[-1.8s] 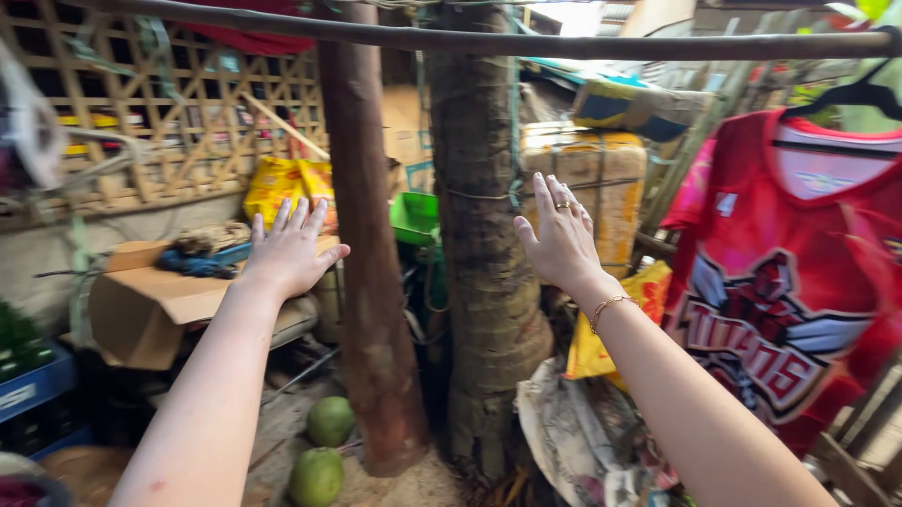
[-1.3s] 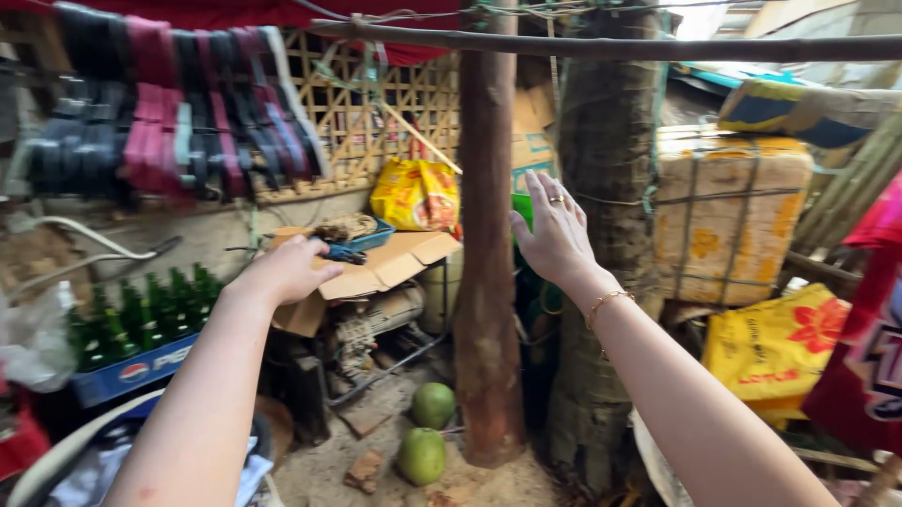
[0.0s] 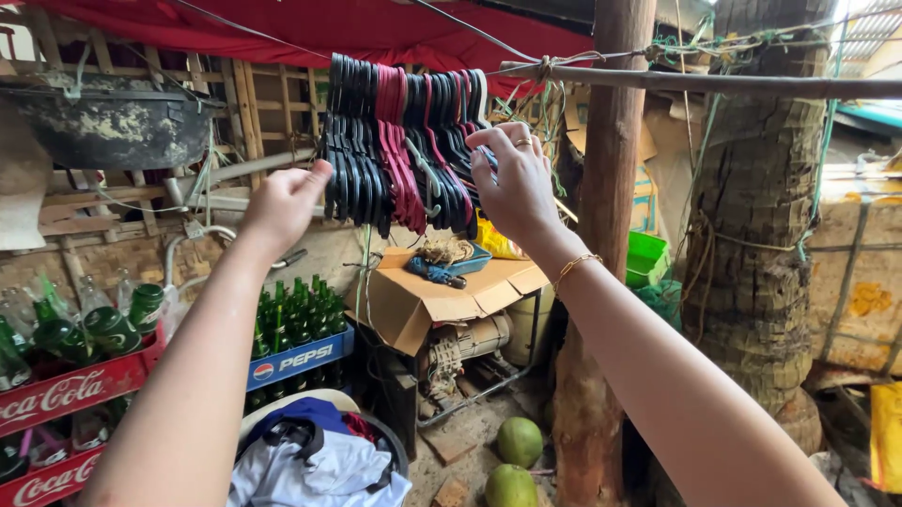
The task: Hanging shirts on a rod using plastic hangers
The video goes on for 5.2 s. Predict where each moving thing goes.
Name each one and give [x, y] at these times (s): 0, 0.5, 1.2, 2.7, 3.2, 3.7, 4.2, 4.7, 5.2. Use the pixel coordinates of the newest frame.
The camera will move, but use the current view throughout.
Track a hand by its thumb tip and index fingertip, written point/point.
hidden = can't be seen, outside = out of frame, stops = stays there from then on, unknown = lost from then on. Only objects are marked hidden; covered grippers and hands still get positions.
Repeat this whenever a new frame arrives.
black plastic hanger: hidden hidden [348, 142] [296, 285] [348, 351] [365, 437] [369, 453] [401, 360] [416, 365]
light blue T-shirt with black trim: [317, 472] [317, 472] [317, 472] [317, 472] [317, 472] [317, 472] [278, 497] [267, 449] [254, 462]
left hand: [329, 171]/[328, 192] [366, 200]/[377, 191] [375, 202]/[388, 194] [276, 308]/[279, 295] [294, 381]/[297, 361] [304, 450]/[322, 426] [301, 421]/[315, 410] [287, 371]/[314, 362] [273, 386]/[312, 361]
right hand: [476, 157]/[469, 145] [372, 153]/[385, 149] [397, 197]/[396, 176] [312, 306]/[332, 290] [355, 361]/[362, 357] [354, 455]/[368, 455] [363, 466]/[373, 459] [399, 386]/[405, 379] [444, 368]/[442, 357]

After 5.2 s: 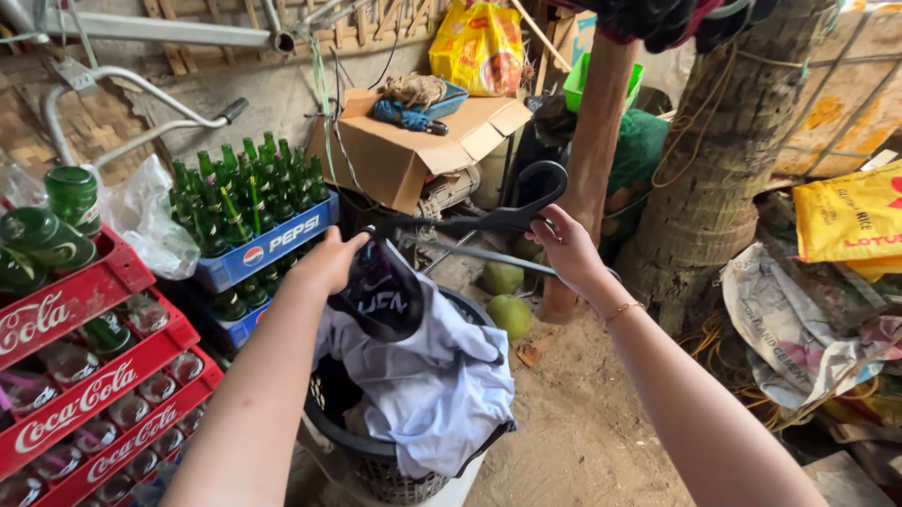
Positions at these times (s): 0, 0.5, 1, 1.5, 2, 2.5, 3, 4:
black plastic hanger: [496, 225] [454, 253] [439, 252] [419, 254] [382, 204] [380, 194] [400, 215] [447, 192]
light blue T-shirt with black trim: [420, 363] [431, 368] [410, 360] [409, 365] [415, 338] [396, 323] [396, 329] [412, 333]
left hand: [332, 275]/[366, 238] [407, 253]/[445, 212] [420, 263]/[397, 251] [410, 260]/[388, 256] [363, 206]/[347, 213] [358, 194]/[326, 207] [384, 218]/[362, 200] [398, 200]/[366, 179]
right hand: [533, 224]/[526, 212] [452, 251]/[447, 241] [458, 223]/[445, 243] [413, 284]/[414, 264] [492, 274]/[489, 257] [508, 270]/[513, 259] [504, 241]/[499, 235] [488, 201]/[488, 193]

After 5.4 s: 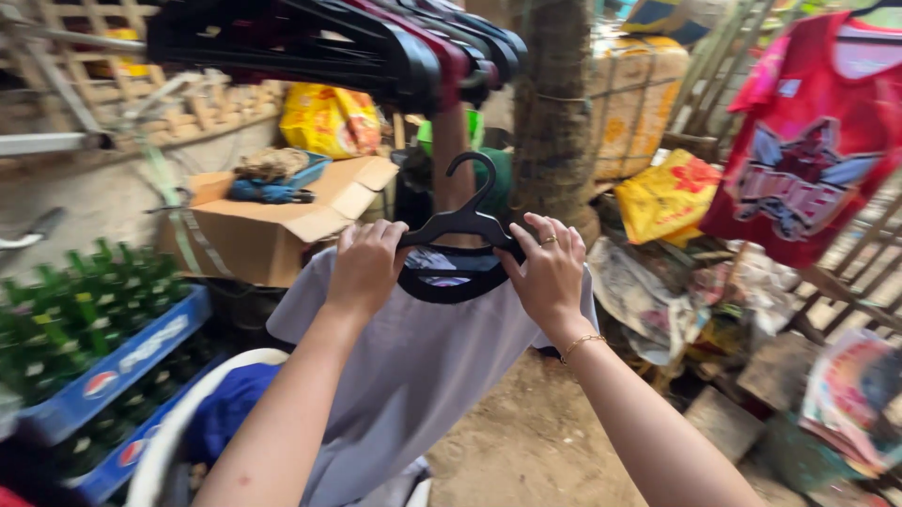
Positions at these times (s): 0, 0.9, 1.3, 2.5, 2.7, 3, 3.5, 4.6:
black plastic hanger: [459, 230] [724, 230] [757, 214] [817, 119] [835, 99] [863, 67] outside outside
light blue T-shirt with black trim: [416, 359] [683, 348] [710, 328] [758, 226] [773, 212] [790, 183] [812, 145] [816, 133]
left hand: [410, 252]/[406, 227] [649, 243]/[650, 221] [688, 222]/[689, 202] [757, 130]/[761, 109] [770, 113]/[776, 91] [797, 84]/[810, 65] [836, 38]/[852, 16] [824, 17]/[819, 23]
right hand: [497, 254]/[513, 228] [769, 260]/[795, 237] [801, 244]/[829, 225] [851, 143]/[875, 125] [869, 120]/[893, 102] [892, 89]/outside outside outside

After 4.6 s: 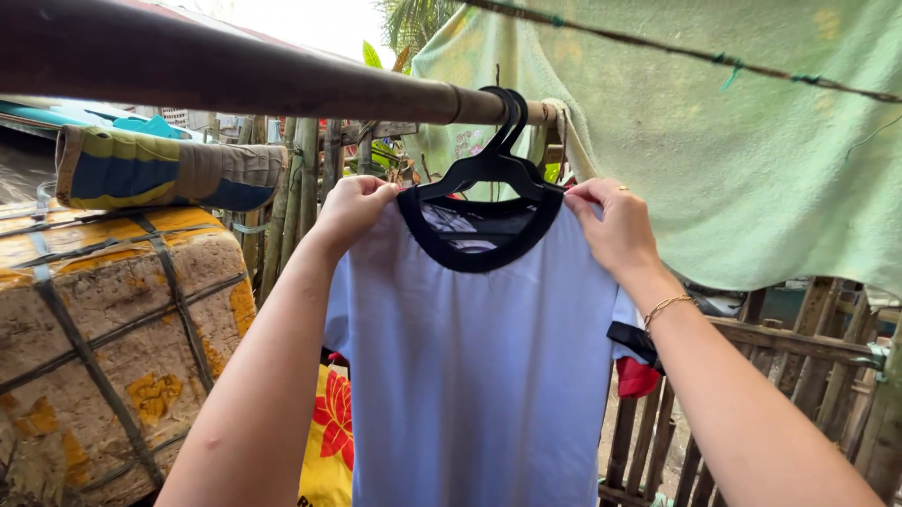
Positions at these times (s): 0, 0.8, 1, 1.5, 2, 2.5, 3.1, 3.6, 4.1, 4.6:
light blue T-shirt with black trim: [476, 373] [469, 376] [473, 372] [475, 370] [487, 383] [477, 378] [472, 378] [460, 372] [460, 374] [449, 392]
left hand: [398, 191]/[396, 197] [349, 182]/[351, 217] [354, 194]/[353, 217] [351, 182]/[350, 192] [380, 268]/[361, 255] [367, 309]/[351, 301] [336, 331]/[319, 324] [313, 356]/[305, 350] [309, 367]/[320, 380] [319, 352]/[314, 357]
right hand: [568, 198]/[566, 197] [604, 206]/[600, 226] [611, 202]/[608, 219] [620, 193]/[624, 204] [582, 252]/[600, 239] [590, 296]/[602, 288] [607, 320]/[618, 316] [600, 348]/[611, 347] [611, 364]/[609, 363] [590, 375]/[613, 385]

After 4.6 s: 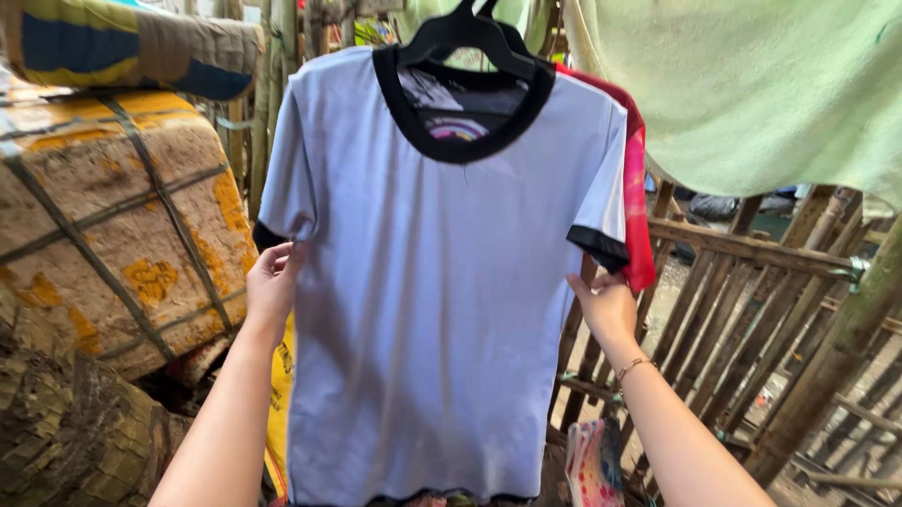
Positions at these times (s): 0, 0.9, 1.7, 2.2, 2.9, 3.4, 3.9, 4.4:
light blue T-shirt with black trim: [430, 289] [443, 268] [418, 274] [428, 271] [441, 274] [462, 279] [453, 269] [458, 270]
left hand: [301, 245]/[297, 250] [255, 171]/[284, 203] [149, 117]/[111, 117] [115, 101]/[53, 86] [246, 93]/[221, 86] [496, 125]/[484, 104] [527, 118]/[509, 107] [520, 112]/[498, 102]
right hand: [570, 278]/[592, 289] [421, 97]/[433, 78] [415, 88]/[417, 85] [412, 75]/[409, 78] [553, 100]/[565, 77] [626, 168]/[638, 154] [667, 165]/[664, 164] [653, 199]/[666, 183]

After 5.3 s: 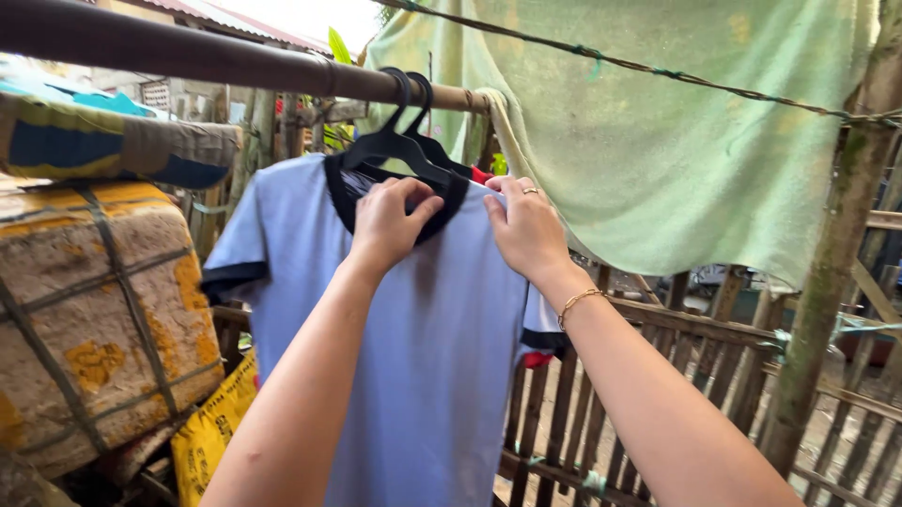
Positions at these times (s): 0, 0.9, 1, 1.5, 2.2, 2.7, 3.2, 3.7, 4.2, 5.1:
light blue T-shirt with black trim: [395, 352] [389, 340] [391, 341] [385, 345] [386, 339] [377, 341] [374, 342] [394, 353] [386, 348] [375, 344]
left hand: [441, 203]/[429, 198] [354, 181]/[343, 161] [356, 186]/[344, 168] [335, 190]/[332, 178] [332, 193]/[326, 184] [325, 184]/[318, 189] [334, 158]/[329, 175] [326, 158]/[324, 173] [328, 158]/[325, 166] [287, 155]/[282, 156]
right hand: [489, 201]/[490, 187] [428, 184]/[440, 165] [431, 187]/[441, 169] [465, 191]/[445, 178] [461, 191]/[443, 185] [462, 185]/[441, 183] [475, 175]/[443, 147] [492, 177]/[490, 193] [493, 175]/[501, 177] [514, 169]/[520, 171]

